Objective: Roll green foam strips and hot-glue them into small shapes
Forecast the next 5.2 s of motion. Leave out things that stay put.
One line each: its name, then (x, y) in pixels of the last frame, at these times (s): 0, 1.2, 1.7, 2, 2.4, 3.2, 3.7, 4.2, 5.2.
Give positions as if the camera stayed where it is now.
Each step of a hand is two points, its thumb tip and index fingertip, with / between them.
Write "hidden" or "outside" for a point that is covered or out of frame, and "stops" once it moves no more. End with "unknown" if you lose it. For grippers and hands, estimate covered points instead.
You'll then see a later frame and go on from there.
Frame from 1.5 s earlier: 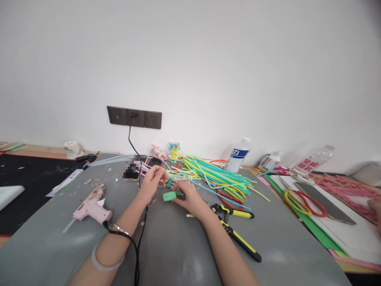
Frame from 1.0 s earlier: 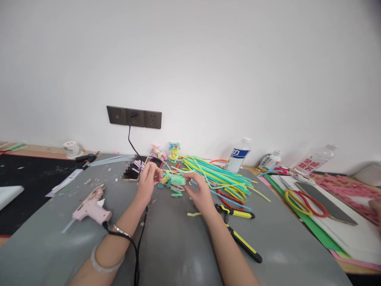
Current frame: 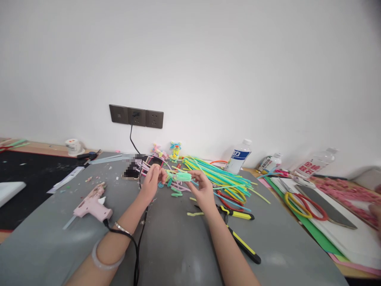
rolled mint-green bundle: (183, 176) (195, 171) (197, 172) (196, 173) (195, 173) (185, 174) (188, 171) (180, 177) (176, 183)
left hand: (161, 166)/(160, 175) (167, 169)/(165, 174) (170, 171)/(168, 175) (167, 168)/(165, 174) (162, 166)/(160, 174) (159, 164)/(160, 173) (162, 166)/(162, 168) (160, 165)/(159, 174) (161, 165)/(161, 176)
right hand: (187, 181)/(187, 174) (197, 176)/(196, 180) (196, 177)/(195, 178) (196, 177)/(193, 177) (195, 177)/(193, 175) (188, 179)/(188, 173) (191, 176)/(194, 173) (184, 179)/(184, 176) (181, 182)/(179, 178)

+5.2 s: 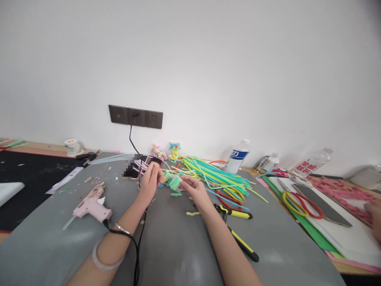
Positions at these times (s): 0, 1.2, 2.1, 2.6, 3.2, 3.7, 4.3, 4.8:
rolled mint-green bundle: (175, 183) (183, 182) (178, 180) (181, 201) stops
left hand: (160, 165)/(160, 175) (161, 166)/(160, 176) (178, 184)/(177, 178) (182, 210)/(180, 201) (180, 203)/(180, 199) (175, 181)/(176, 186) (170, 179)/(171, 181) (170, 179)/(175, 180)
right hand: (180, 182)/(178, 178) (186, 183)/(180, 175) (176, 187)/(177, 172) (197, 172)/(198, 164) (184, 182)/(180, 186) (185, 181)/(182, 185) (176, 192)/(174, 194) (178, 192)/(177, 195)

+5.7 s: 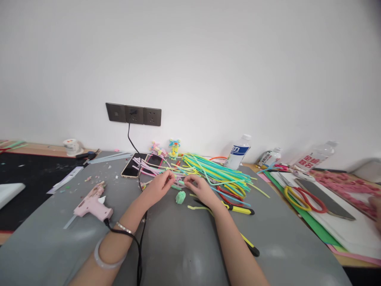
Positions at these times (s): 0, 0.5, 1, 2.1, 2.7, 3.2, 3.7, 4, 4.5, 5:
rolled mint-green bundle: (180, 197) (180, 197) (180, 197) (185, 181) (175, 176) (177, 177) (176, 174) (175, 173) (177, 176) (178, 178)
small folded green piece: (184, 182) (190, 175) (191, 175) (192, 179) (205, 172) (191, 174) (181, 186) (187, 182) (184, 176) (183, 180)
left hand: (174, 179)/(173, 183) (176, 181)/(174, 187) (175, 180)/(172, 187) (181, 193)/(184, 179) (179, 183)/(174, 174) (180, 182)/(177, 172) (177, 179)/(175, 172) (177, 178)/(174, 171) (177, 181)/(177, 173) (180, 183)/(178, 175)
right hand: (184, 182)/(184, 185) (190, 178)/(186, 174) (190, 181)/(186, 176) (179, 182)/(188, 180) (201, 170)/(202, 175) (193, 171)/(195, 179) (180, 187)/(178, 187) (187, 177)/(188, 179) (189, 177)/(188, 175) (184, 177)/(185, 178)

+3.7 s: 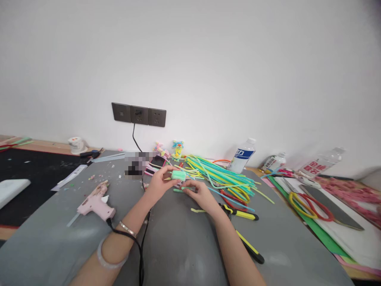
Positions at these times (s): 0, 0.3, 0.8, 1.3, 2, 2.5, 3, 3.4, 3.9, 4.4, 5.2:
pink hot glue gun: (96, 203) (96, 203) (96, 203) (96, 203) (96, 203) (96, 203) (96, 203) (92, 201) (181, 160) (207, 183) (199, 186)
small folded green piece: (183, 188) (190, 184) (188, 178) (186, 182) (184, 183) (182, 195) stops
left hand: (180, 181)/(178, 173) (180, 180)/(177, 172) (180, 183)/(180, 175) (183, 185)/(181, 177) (181, 185)/(180, 177) (173, 177)/(174, 170) (175, 180)/(177, 173) (175, 184)/(179, 177) (179, 183)/(180, 177) (178, 179)/(176, 174) (174, 180)/(177, 173)
right hand: (182, 189)/(180, 189) (191, 179)/(191, 181) (192, 179)/(191, 177) (187, 178)/(188, 180) (186, 182)/(185, 185) (186, 191)/(187, 194) (96, 218)/(110, 189) (96, 215)/(107, 184) (183, 166)/(171, 172) (210, 185)/(197, 189) (201, 189)/(192, 197)

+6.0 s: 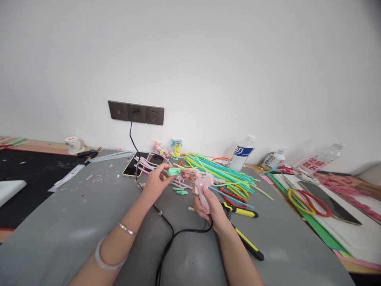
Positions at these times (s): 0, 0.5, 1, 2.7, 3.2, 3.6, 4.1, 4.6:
pink hot glue gun: (202, 182) (203, 181) (200, 185) (213, 175) (88, 190) (91, 204) (94, 204) (94, 204)
small folded green piece: (182, 192) (182, 192) (182, 192) (182, 192) (182, 192) (182, 192) (179, 193) (196, 175)
right hand: (202, 186)/(193, 193) (203, 185)/(195, 192) (201, 189)/(192, 196) (214, 178)/(205, 190) (95, 207)/(107, 171) (104, 206)/(113, 190) (186, 193)/(183, 194) (197, 176)/(199, 179)

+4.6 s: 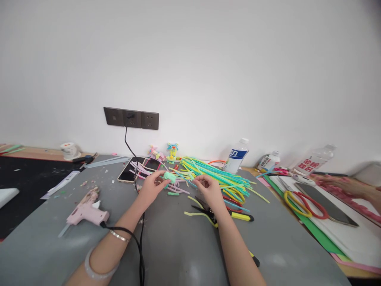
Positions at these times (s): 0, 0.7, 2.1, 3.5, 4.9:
rolled mint-green bundle: (170, 177) (175, 182) stops
small folded green piece: (191, 179) (180, 184) (178, 187) hidden hidden
left hand: (170, 180)/(170, 175) (175, 186)/(175, 180) (176, 187)/(176, 184) (176, 187)/(180, 178) (174, 184)/(178, 181)
right hand: (192, 180)/(194, 183) (183, 183)/(184, 185) (182, 184)/(182, 187) (184, 182)/(181, 179) (180, 186)/(179, 181)

